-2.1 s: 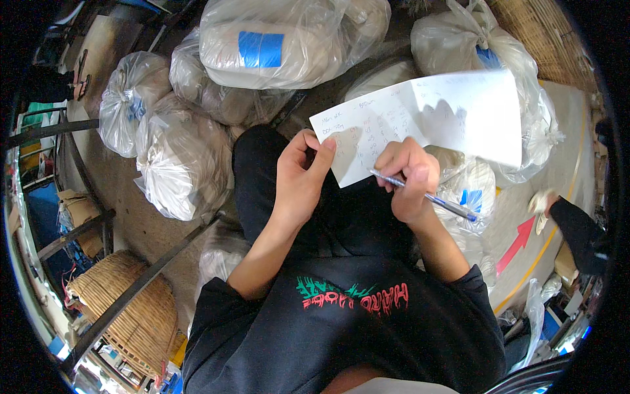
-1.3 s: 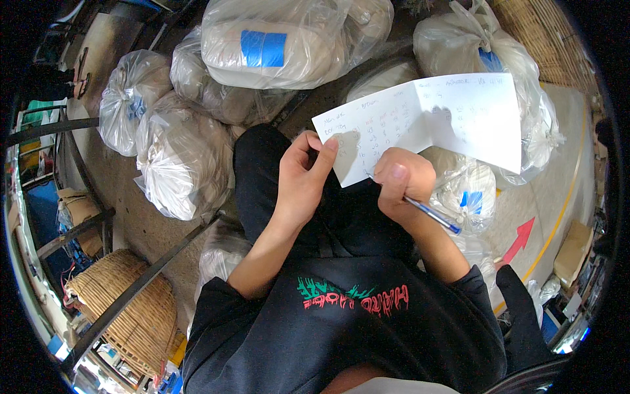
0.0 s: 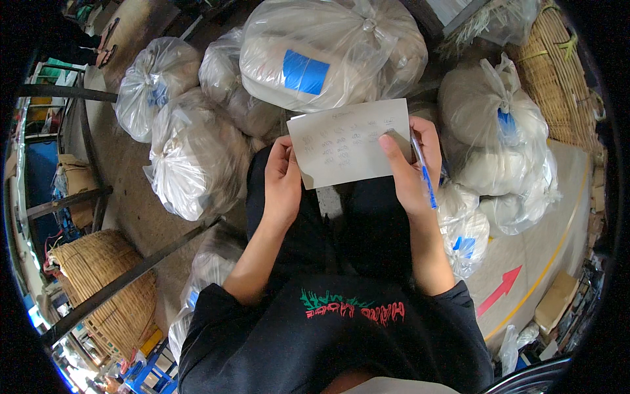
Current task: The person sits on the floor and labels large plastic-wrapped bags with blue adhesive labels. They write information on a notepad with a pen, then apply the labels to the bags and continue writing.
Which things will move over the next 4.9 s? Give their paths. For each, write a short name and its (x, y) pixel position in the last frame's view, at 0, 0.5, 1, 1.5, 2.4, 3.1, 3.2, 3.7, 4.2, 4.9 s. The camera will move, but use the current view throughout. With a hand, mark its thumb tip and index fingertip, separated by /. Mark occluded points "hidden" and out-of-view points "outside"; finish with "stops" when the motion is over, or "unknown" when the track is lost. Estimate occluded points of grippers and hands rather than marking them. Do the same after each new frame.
folded white paper with notes: (349, 143) (337, 133) (386, 107) (385, 106) (380, 107) (379, 108) (379, 108) (410, 140) (423, 151) (425, 152)
blue ballpoint pen: (423, 169) (422, 160) (426, 172) (422, 171) (418, 170) (415, 171) (415, 171) (447, 232) (405, 219) (407, 218)
left hand: (296, 145)/(304, 140) (292, 138)/(288, 120) (281, 133)/(282, 120) (271, 133)/(284, 121) (262, 137)/(280, 123) (260, 139)/(280, 125) (261, 139)/(280, 126) (323, 150)/(335, 143) (340, 158)/(350, 152) (341, 157)/(350, 151)
right hand: (383, 139)/(401, 124) (391, 153)/(405, 103) (409, 131)/(390, 126) (406, 132)/(393, 124) (401, 135)/(391, 124) (398, 136)/(388, 128) (398, 136)/(388, 128) (444, 190)/(433, 185) (389, 179)/(384, 196) (386, 181)/(387, 195)

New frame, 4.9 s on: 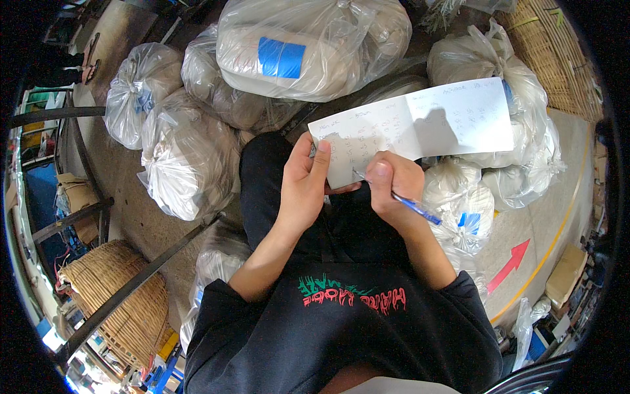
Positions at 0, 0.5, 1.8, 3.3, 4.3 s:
folded white paper with notes: (413, 126) (390, 108) (327, 133) (321, 123) (338, 109)
blue ballpoint pen: (400, 198) (481, 167) (425, 152) (409, 183) (391, 158)
left hand: (323, 140)/(334, 133) (295, 137)/(307, 126) (275, 144)/(282, 127) (256, 130)/(283, 117) (218, 155)/(228, 141)
right hand: (374, 160)/(377, 175) (458, 147)/(447, 146) (375, 151)/(393, 119) (361, 160)/(386, 113) (378, 128)/(346, 156)

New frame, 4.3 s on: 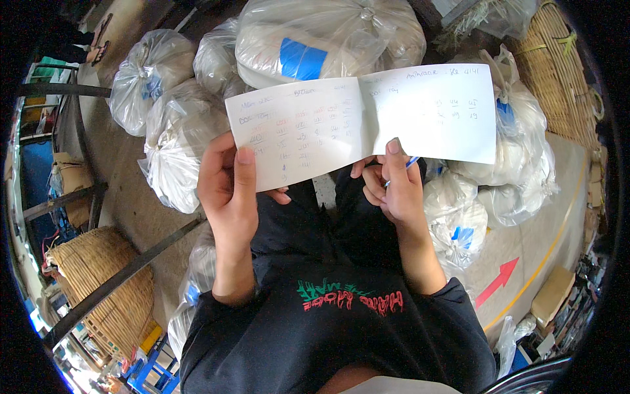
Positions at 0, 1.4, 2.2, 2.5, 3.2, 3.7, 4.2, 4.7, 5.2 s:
folded white paper with notes: (362, 116) (368, 111) (363, 109) (368, 107) (364, 107) (418, 84) (420, 83) (446, 104) (438, 94)
blue ballpoint pen: (404, 168) (410, 158) (409, 153) (397, 170) (428, 134) (439, 110) (422, 126) (439, 124) (455, 123)
large oblong plastic-wrapped bag with blue label: (330, 41) (330, 41) (330, 41) (330, 41) (330, 41) (332, 24) (340, 17) (350, 14) (359, 16)
left hand: (242, 147)/(250, 134) (250, 140)/(260, 130) (245, 140)/(258, 130) (245, 141)/(259, 131) (309, 130)/(292, 98) (351, 99)/(319, 52) (377, 38)/(379, 5) (409, 6)/outside (428, 35)/(432, 18)
right hand: (394, 138)/(361, 162) (391, 135)/(373, 155) (387, 134)/(371, 150) (393, 143)/(374, 151) (411, 125)/(402, 126) (429, 111)/(423, 114) (424, 107)/(418, 112) (442, 121)/(434, 129) (450, 114)/(441, 120)

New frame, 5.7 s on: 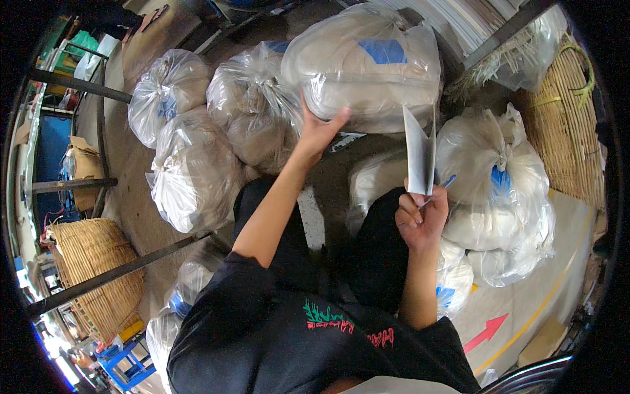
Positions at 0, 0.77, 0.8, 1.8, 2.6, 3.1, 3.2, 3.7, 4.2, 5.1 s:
folded white paper with notes: (420, 153) (396, 159) (396, 158) (386, 150) (389, 147) (388, 151) stops
blue ballpoint pen: (437, 191) (428, 189) (428, 189) (424, 182) stops
large oblong plastic-wrapped bag with blue label: (361, 71) (375, 72) stops
round knotted clear plastic bag of white goods: (256, 106) (256, 106) (256, 106) (272, 96) (269, 102) (268, 102) (268, 102) (271, 108) (274, 105) (269, 99)
blue label with handwriting: (278, 46) (278, 46) (278, 46) (279, 61) (274, 70) (275, 67) (275, 66) (270, 62) stops
left hand: (350, 111)/(309, 90) (312, 79)/(305, 54) (301, 76)/(294, 54) (285, 111)/(279, 118) (287, 110)/(274, 89) (298, 107)/(288, 88) (301, 105)/(296, 88) (269, 62)/(254, 53) (276, 56)/(263, 52) (278, 92)/(283, 72)
right hand: (432, 184)/(425, 184) (421, 181)/(414, 183) (421, 182)/(413, 184) (415, 175)/(407, 172) (417, 176)/(408, 176) stops

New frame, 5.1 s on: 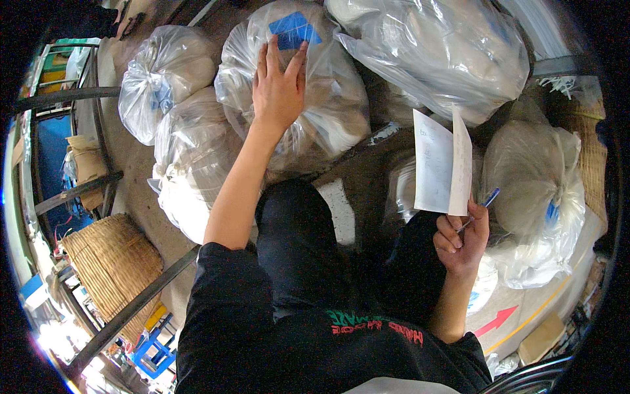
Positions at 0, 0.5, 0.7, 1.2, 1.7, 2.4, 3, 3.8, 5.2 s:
folded white paper with notes: (443, 164) (446, 162) (447, 162) (440, 160) (438, 160) (436, 158) (424, 158) (413, 165) (388, 168)
blue ballpoint pen: (478, 211) (479, 211) (479, 211) (477, 209) (477, 210) (476, 209) (474, 210) (471, 213) (437, 263)
left hand: (300, 70)/(306, 44) (309, 83)/(311, 53) (313, 85)/(314, 57) (283, 81)/(273, 85) (295, 86)/(283, 87) (260, 93)/(268, 97) (247, 95)/(265, 95) (272, 86)/(272, 78) (285, 120)/(292, 100)
right hand: (474, 198)/(463, 200) (474, 200)/(464, 201) (473, 200)/(463, 199) (473, 197)/(461, 196) (471, 199)/(462, 195) (470, 198)/(460, 191) (461, 200)/(452, 183) (454, 202)/(445, 191) (415, 220)/(420, 203)

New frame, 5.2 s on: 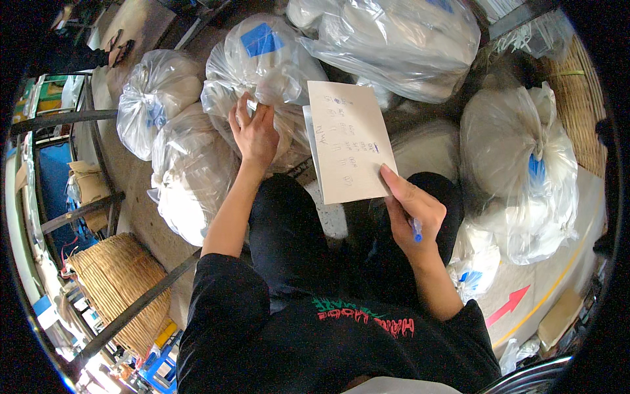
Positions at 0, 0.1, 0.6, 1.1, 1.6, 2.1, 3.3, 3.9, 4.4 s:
folded white paper with notes: (349, 143) (351, 141) (352, 142) (348, 143) (354, 140) (359, 136) (398, 132) (398, 230) (384, 250)
blue ballpoint pen: (414, 229) (416, 227) (420, 220) (415, 217) (416, 210) (426, 205) (462, 241) (410, 306) (361, 304)
blue label with handwriting: (261, 40) (261, 40) (260, 39) (261, 37) (262, 60) (269, 79) (245, 179) (274, 230) (322, 196)
left hand: (265, 123)/(269, 104) (265, 125)/(268, 106) (267, 101)/(262, 78) (268, 92)/(269, 60) (264, 117)/(265, 82) (249, 90)/(242, 73) (224, 211)/(246, 196) (241, 261)/(271, 245) (297, 219)/(313, 205)
right hand: (386, 191)/(384, 169) (388, 191)/(385, 167) (388, 191)/(386, 166) (384, 192)/(383, 166) (388, 186)/(390, 161) (394, 179)/(396, 157) (436, 195)/(438, 168) (404, 273)/(409, 263) (360, 291)/(366, 278)

